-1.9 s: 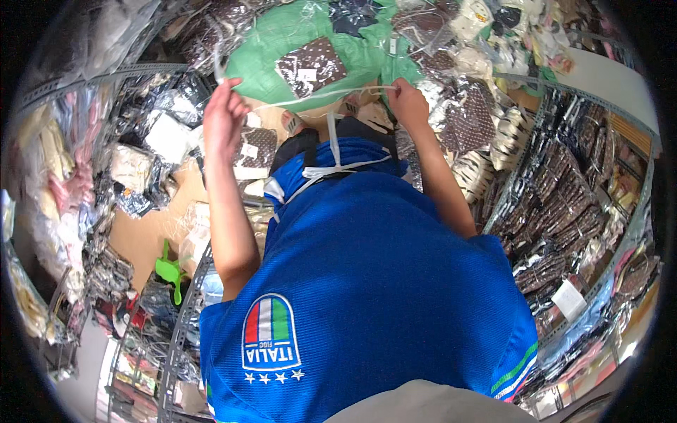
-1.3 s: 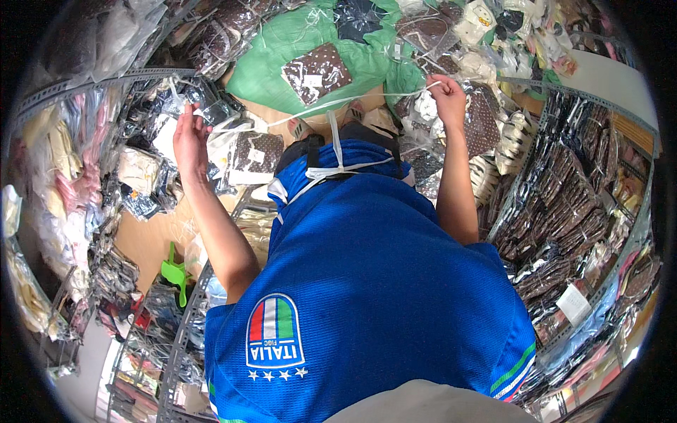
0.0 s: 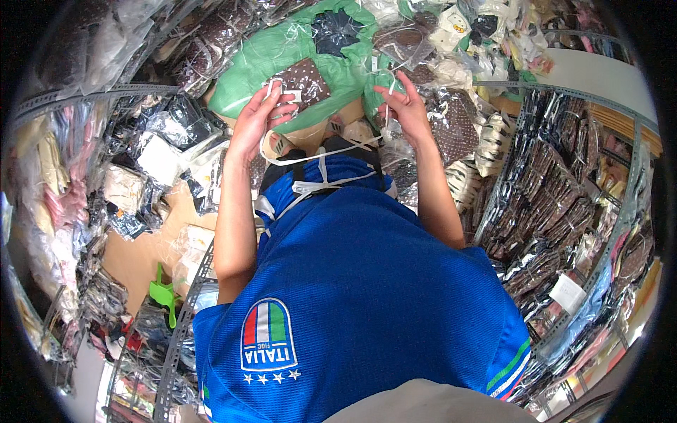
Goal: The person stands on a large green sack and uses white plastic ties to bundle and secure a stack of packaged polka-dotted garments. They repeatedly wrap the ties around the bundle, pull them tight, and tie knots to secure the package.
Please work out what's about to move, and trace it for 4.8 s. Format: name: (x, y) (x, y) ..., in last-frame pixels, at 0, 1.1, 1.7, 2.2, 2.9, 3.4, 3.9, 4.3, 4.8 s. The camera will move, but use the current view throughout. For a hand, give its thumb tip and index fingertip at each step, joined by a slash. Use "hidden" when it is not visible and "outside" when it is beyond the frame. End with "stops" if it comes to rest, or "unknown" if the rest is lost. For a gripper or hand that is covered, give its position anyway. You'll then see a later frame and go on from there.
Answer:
long white plastic tie: (317, 157) (339, 158) (299, 96) (303, 105) (321, 98) (330, 104) (324, 113) (322, 113) (351, 123)
left hand: (274, 91)/(281, 85) (322, 119)/(325, 107) (215, 105)/(230, 98) (214, 118)/(218, 114) (175, 146)/(177, 139) (182, 152)/(178, 155) (169, 147)/(187, 146) (183, 144)/(182, 155) (213, 166)/(213, 147)
right hand: (388, 93)/(390, 78) (352, 78)/(336, 81) (398, 71)/(379, 67) (410, 69)/(393, 66) (451, 68)/(436, 62) (471, 75)/(455, 66) (475, 77)/(465, 71) (482, 81)/(472, 77) (510, 100)/(505, 94)

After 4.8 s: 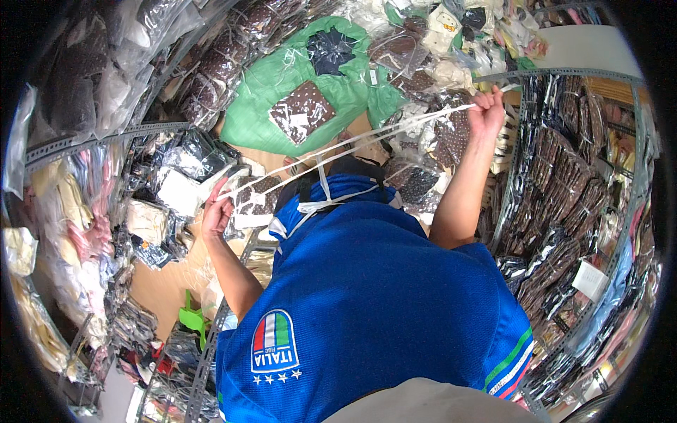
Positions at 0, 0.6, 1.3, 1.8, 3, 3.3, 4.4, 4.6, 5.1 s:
long white plastic tie: (349, 144) (335, 144) (376, 133) (393, 137) (316, 162) (346, 176) (282, 164) (285, 148) (338, 163)
left hand: (228, 197)/(226, 179) (178, 179)/(190, 180) (229, 187)/(221, 168) (237, 172)/(238, 166) (176, 154)/(175, 147) (187, 137)/(191, 135) (213, 138)/(208, 117) (276, 161)/(277, 127) (259, 147)/(253, 151)
right hand: (502, 93)/(494, 88) (510, 97)/(503, 94) (508, 118)/(501, 111) (507, 134)/(499, 129) (441, 189)/(439, 182) (457, 217)/(454, 209) (389, 169)/(385, 161) (302, 142)/(296, 141) (404, 175)/(393, 172)

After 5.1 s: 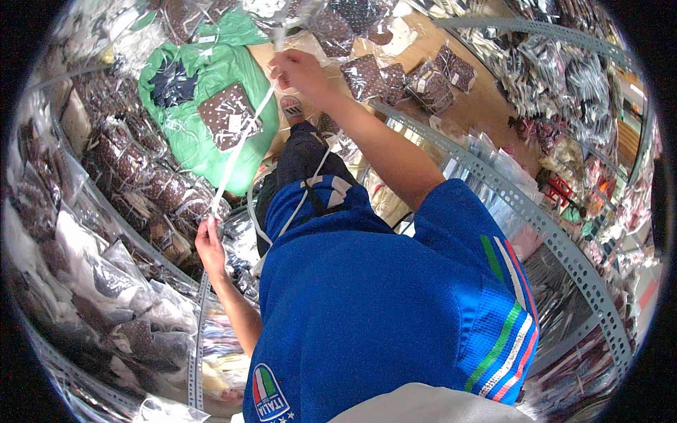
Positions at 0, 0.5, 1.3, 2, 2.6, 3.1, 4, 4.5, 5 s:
long white plastic tie: (241, 143) (254, 165) (273, 145) (232, 200) (218, 219) (240, 227) (226, 181) (227, 122) (268, 107)
left hand: (212, 220)/(218, 223) (224, 195)/(228, 203) (198, 219)/(205, 238) (163, 266)/(171, 268) (169, 269)/(183, 276) (206, 249)/(213, 250) (211, 232)/(223, 238) (258, 230)/(279, 229) (319, 181)/(339, 176)
right hand: (276, 58)/(271, 69) (248, 114)/(243, 123) (341, 66)/(336, 64) (317, 98)/(314, 104) (304, 95)/(298, 103) (251, 165)/(245, 166) (241, 75)/(242, 87) (183, 26)/(191, 30) (198, 28)/(209, 28)

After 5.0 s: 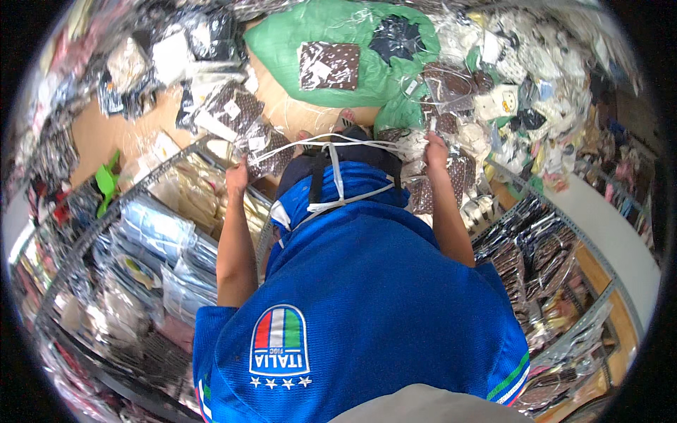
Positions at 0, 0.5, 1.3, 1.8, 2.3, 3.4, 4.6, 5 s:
long white plastic tie: (333, 143) (321, 149) (415, 49) (436, 68) (392, 90) (387, 100) (423, 134) (542, 154)
white plastic tie: hidden hidden hidden hidden hidden (284, 115) (194, 133) (248, 131)
left hand: (246, 155)/(244, 170) (259, 171)/(261, 181) (131, 168)/(127, 158) (355, 366)/(395, 299) unknown
right hand: (432, 133)/(425, 137) (420, 119)/(414, 127) (508, 87)/(501, 86) (460, 66)/(453, 71) (421, 83)/(418, 92) (389, 155)/(392, 158) (442, 162)/(441, 168) (560, 138)/(551, 137)

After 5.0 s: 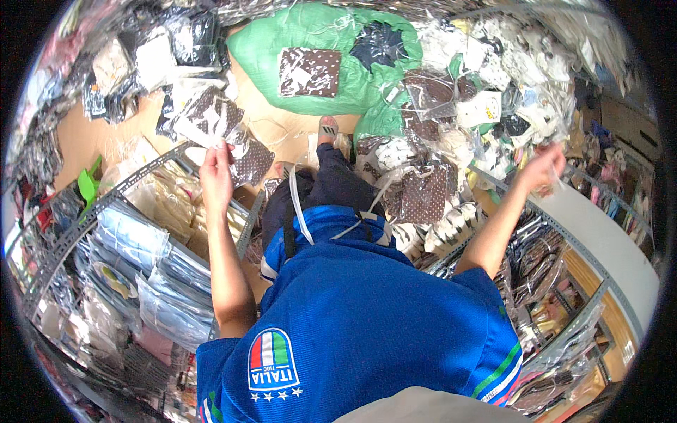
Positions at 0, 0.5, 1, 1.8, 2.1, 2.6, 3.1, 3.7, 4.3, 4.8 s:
white plastic tie: (220, 132) (358, 143) (418, 114) (363, 138) (349, 122) (305, 116) (254, 80) (305, 93) (335, 62) (322, 52)
left hand: (224, 144)/(233, 152) (358, 156)/(355, 156) (368, 149)/(360, 143) (359, 149)/(351, 146) (334, 139)/(327, 137) (273, 119)/(278, 118) (172, 17)/(172, 23) (254, 41)/(262, 42) outside outside
right hand: (548, 141)/(538, 142) (364, 156)/(367, 128) (492, 93)/(474, 95) (401, 103)/(382, 103) (405, 99)/(387, 114) (369, 97)/(350, 93) (340, 127)/(328, 125) (364, 128)/(353, 120) (380, 154)/(375, 151) (335, 121)/(329, 117)

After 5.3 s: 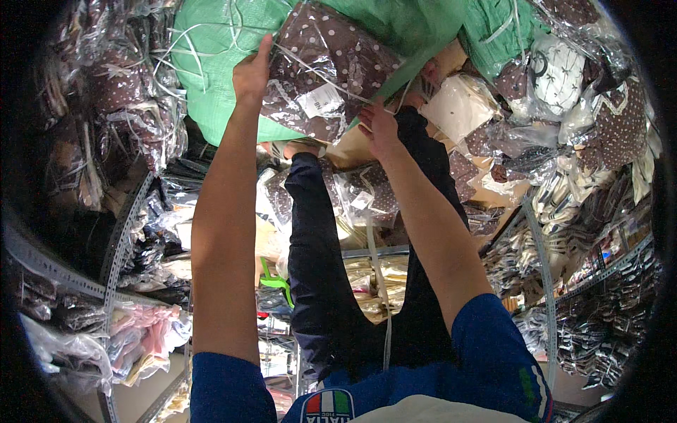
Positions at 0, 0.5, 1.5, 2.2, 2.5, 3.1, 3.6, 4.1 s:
white plastic tie: (320, 76) (328, 75) (333, 35) (300, 79) (310, 80) (322, 86) (327, 90) (311, 87)
stack of packaged brown polka-dot garments: (326, 72) (335, 68) (338, 85) (296, 89) stops
left hand: (269, 40)/(261, 58) (276, 40)/(275, 41) (255, 102)/(260, 97) (287, 103)/(295, 97) (319, 110)/(319, 102) (261, 85)/(274, 80) (320, 99)/(312, 97) (317, 99)/(316, 99)
right hand: (378, 100)/(366, 106) (375, 97)/(370, 94) (427, 80)/(415, 72) (342, 76)/(344, 71) (313, 96)/(316, 95) (356, 70)/(351, 76) (345, 68)/(344, 74) (322, 99)/(325, 90)

